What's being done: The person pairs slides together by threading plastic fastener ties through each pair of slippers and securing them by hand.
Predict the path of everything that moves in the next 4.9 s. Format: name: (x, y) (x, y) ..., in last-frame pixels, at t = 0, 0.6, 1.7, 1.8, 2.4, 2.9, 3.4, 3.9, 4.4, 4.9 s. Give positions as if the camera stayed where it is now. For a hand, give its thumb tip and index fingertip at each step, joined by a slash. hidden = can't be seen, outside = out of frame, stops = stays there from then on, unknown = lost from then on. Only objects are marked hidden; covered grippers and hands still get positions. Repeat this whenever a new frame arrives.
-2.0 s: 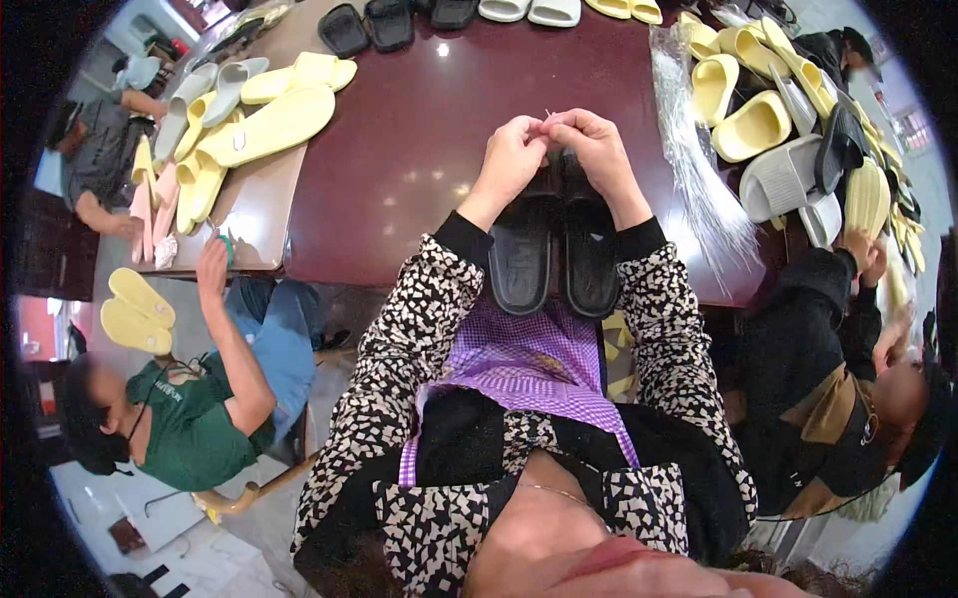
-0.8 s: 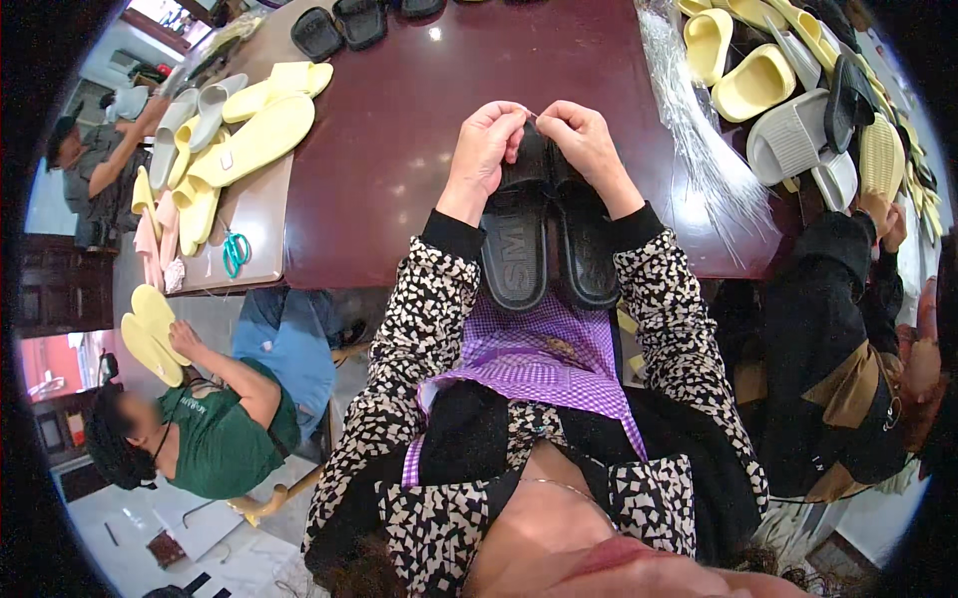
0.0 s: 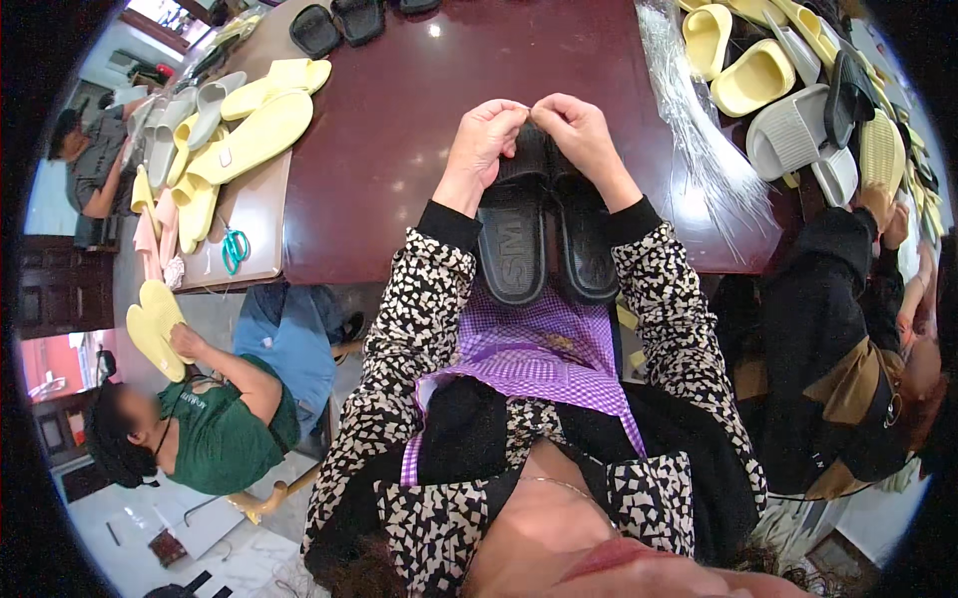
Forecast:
black slide slipper: (582, 226) (587, 176) hidden hidden hidden hidden hidden hidden hidden hidden
clear plastic fastener tie: hidden hidden hidden hidden hidden hidden hidden (738, 212) (638, 202) (501, 200)
left hand: (522, 113)/(525, 114) (456, 124)/(456, 117) (462, 134)/(463, 127) (468, 131)/(469, 124) (466, 131)/(467, 124) (467, 138)/(469, 131) (468, 130)/(470, 124) (471, 130)/(473, 124) (546, 188)/(545, 171) (477, 219)/(475, 211)
right hand: (539, 110)/(537, 113) (572, 212)/(586, 200) (755, 120)/(752, 104) (718, 185)/(711, 165) (662, 197)/(654, 169) (689, 161)/(691, 150) (692, 164)/(699, 168) (736, 216)/(733, 223) (678, 197)/(677, 207) (522, 196)/(514, 198)

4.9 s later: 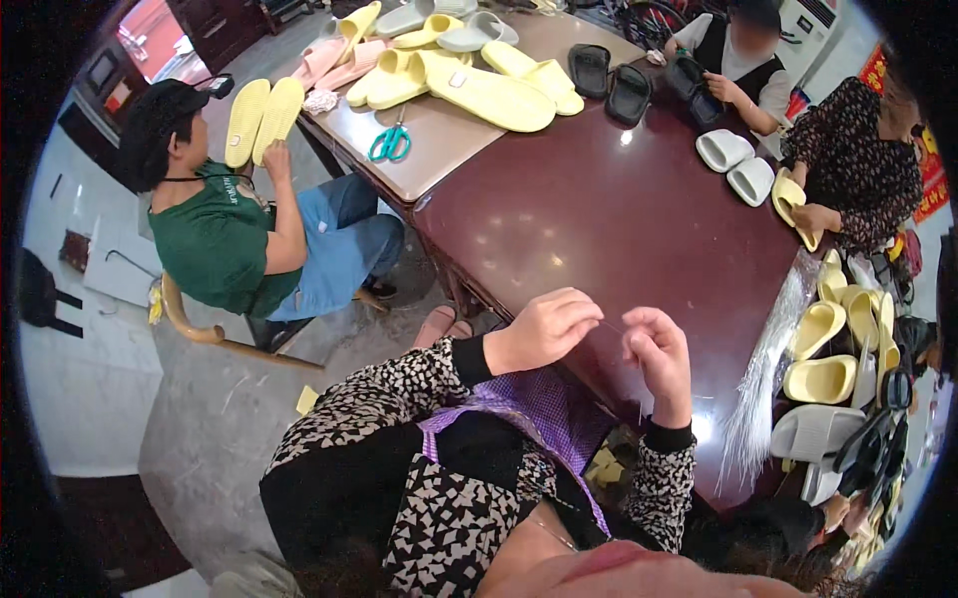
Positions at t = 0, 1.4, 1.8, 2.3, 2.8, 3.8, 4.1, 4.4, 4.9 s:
clear plastic fastener tie: (617, 326) (650, 287) (648, 288) (649, 288) (650, 287) (658, 288) (661, 288) stops
left hand: (592, 322)/(598, 316) (576, 324)/(577, 321) unknown
right hand: (632, 336)/(626, 332) (651, 296)/(643, 300) stops

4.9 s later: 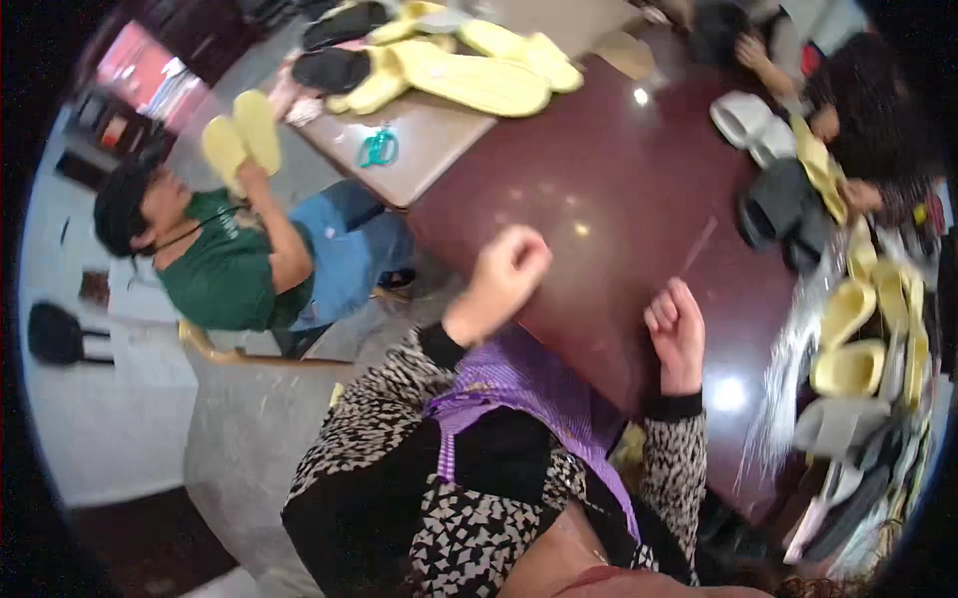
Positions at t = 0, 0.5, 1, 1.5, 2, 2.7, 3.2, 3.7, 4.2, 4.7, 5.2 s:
clear plastic fastener tie: (681, 275) (677, 282) (639, 327) (640, 327) (644, 294) (662, 302) (716, 312) (715, 376) (683, 366) (724, 358) (675, 402)
yellow slide slipper: (231, 138) (231, 138) (231, 138) (231, 138) (231, 138) (231, 138) (231, 138) (611, 150) (649, 257) (640, 293) (640, 293)
yellow slide slipper: (275, 129) (275, 129) (275, 129) (275, 129) (275, 129) (275, 129) (275, 129) (275, 129) (680, 323) (675, 356) (675, 356)
left hand: (545, 254)/(543, 251) (574, 291)/(550, 300) (573, 294)/(555, 297) (568, 289)/(563, 286) (566, 282)/(565, 277) (504, 312)/(508, 306) (477, 286)/(478, 277) (639, 192)/(635, 148) (661, 281)/(680, 241) (671, 389)/(680, 389) (616, 426)/(622, 422)
right hand: (681, 284)/(672, 289) (685, 283)/(671, 290) (681, 288)/(668, 299) (680, 289)/(669, 301) (685, 280)/(673, 273) (681, 285)/(673, 287) (707, 316)/(703, 316) (699, 380)/(700, 378) (672, 377)/(675, 374) (716, 359)/(721, 359) (671, 397)/(675, 398)

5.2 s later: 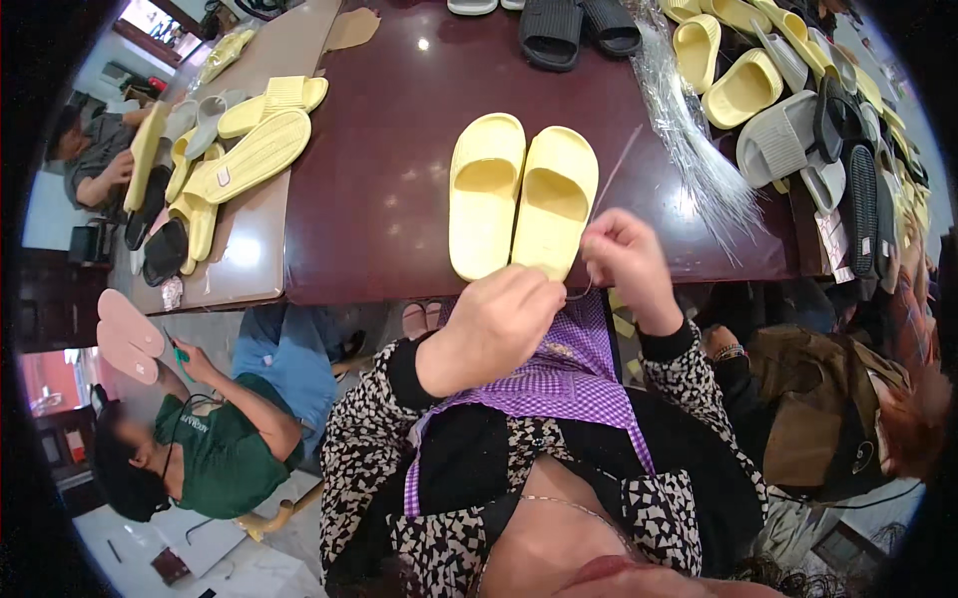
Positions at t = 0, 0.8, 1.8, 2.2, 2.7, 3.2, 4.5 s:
clear plastic fastener tie: (588, 239) (558, 245) (588, 134) (503, 101) (487, 108) (486, 95) (524, 124)
left hand: (552, 304)/(551, 296) (533, 285)/(531, 281) (524, 203)/(520, 200) (521, 198)/(518, 197) (523, 197)/(520, 196) (519, 188)/(518, 182) (506, 126)/(510, 127)
right hand: (588, 239)/(592, 236) (572, 243)/(574, 251) (587, 138)/(592, 144) (512, 104)/(513, 103) (495, 111)/(495, 109) (496, 100)/(497, 99) (538, 134)/(533, 132)

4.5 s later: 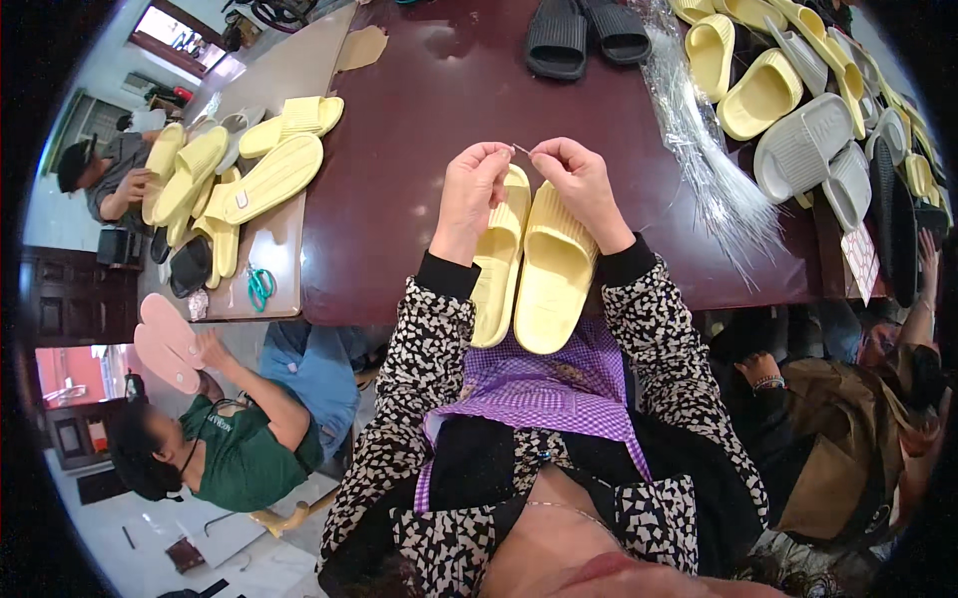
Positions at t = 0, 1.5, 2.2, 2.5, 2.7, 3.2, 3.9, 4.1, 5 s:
clear plastic fastener tie: (521, 149) (525, 162) (525, 171) (522, 149) (524, 149) hidden hidden hidden hidden
yellow slide slipper: (498, 257) (498, 257) (498, 257) (511, 246) (532, 240) (834, 96) hidden hidden hidden
yellow slide slipper: (555, 269) (555, 269) (555, 269) (582, 243) (598, 209) (866, 131) hidden hidden hidden
clear plastic fastener tie: hidden hidden hidden (667, 230) (667, 230) (667, 230) (667, 230) (667, 230) (684, 221)
left hand: (505, 151)/(509, 152) (520, 162)/(520, 163) (431, 191)/(430, 180) (461, 212)/(465, 204) (475, 216)/(480, 208) (470, 222)/(473, 212) unknown
right hand: (538, 158)/(533, 157) (540, 165)/(540, 163) (576, 241)/(574, 230) (540, 243)/(554, 236) (551, 214)/(567, 215) (849, 80)/(847, 80) (711, 184)/(703, 174) (708, 185)/(701, 177) (669, 260)/(661, 233)

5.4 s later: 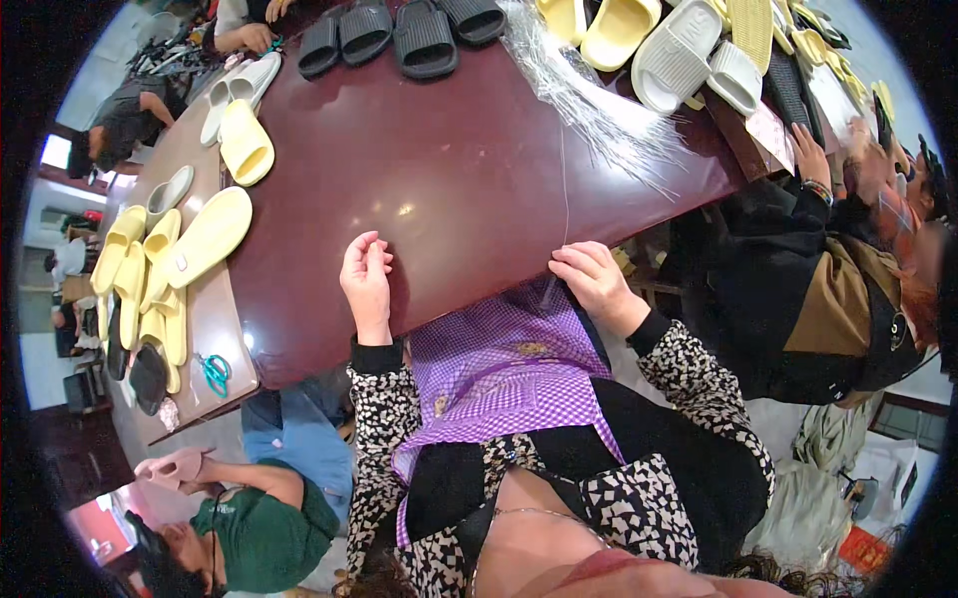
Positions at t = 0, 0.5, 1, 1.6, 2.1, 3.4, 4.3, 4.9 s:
clear plastic fastener tie: (566, 232) (539, 244) (580, 234) (371, 258) (416, 209) (485, 171) (507, 200) (441, 193)
pink slide slipper: (159, 472) (159, 472) (159, 472) (159, 472) (301, 195) (402, 228) stops
pink slide slipper: (183, 468) (183, 468) (183, 468) (183, 468) (350, 215) (466, 192) stops
left hand: (376, 243)/(377, 233) (531, 263)/(541, 244) (541, 245)/(544, 238) (356, 274)/(354, 261) (313, 216)/(313, 212) (422, 235)/(420, 234) (410, 296)/(408, 291) (411, 283)/(411, 272)
right hand: (568, 275)/(557, 261) (560, 301)/(558, 300) (655, 202)/(656, 193) (603, 171)/(596, 166) (448, 180)/(441, 178) (517, 178)/(512, 172) (552, 242)/(536, 230) (492, 214)/(485, 208)

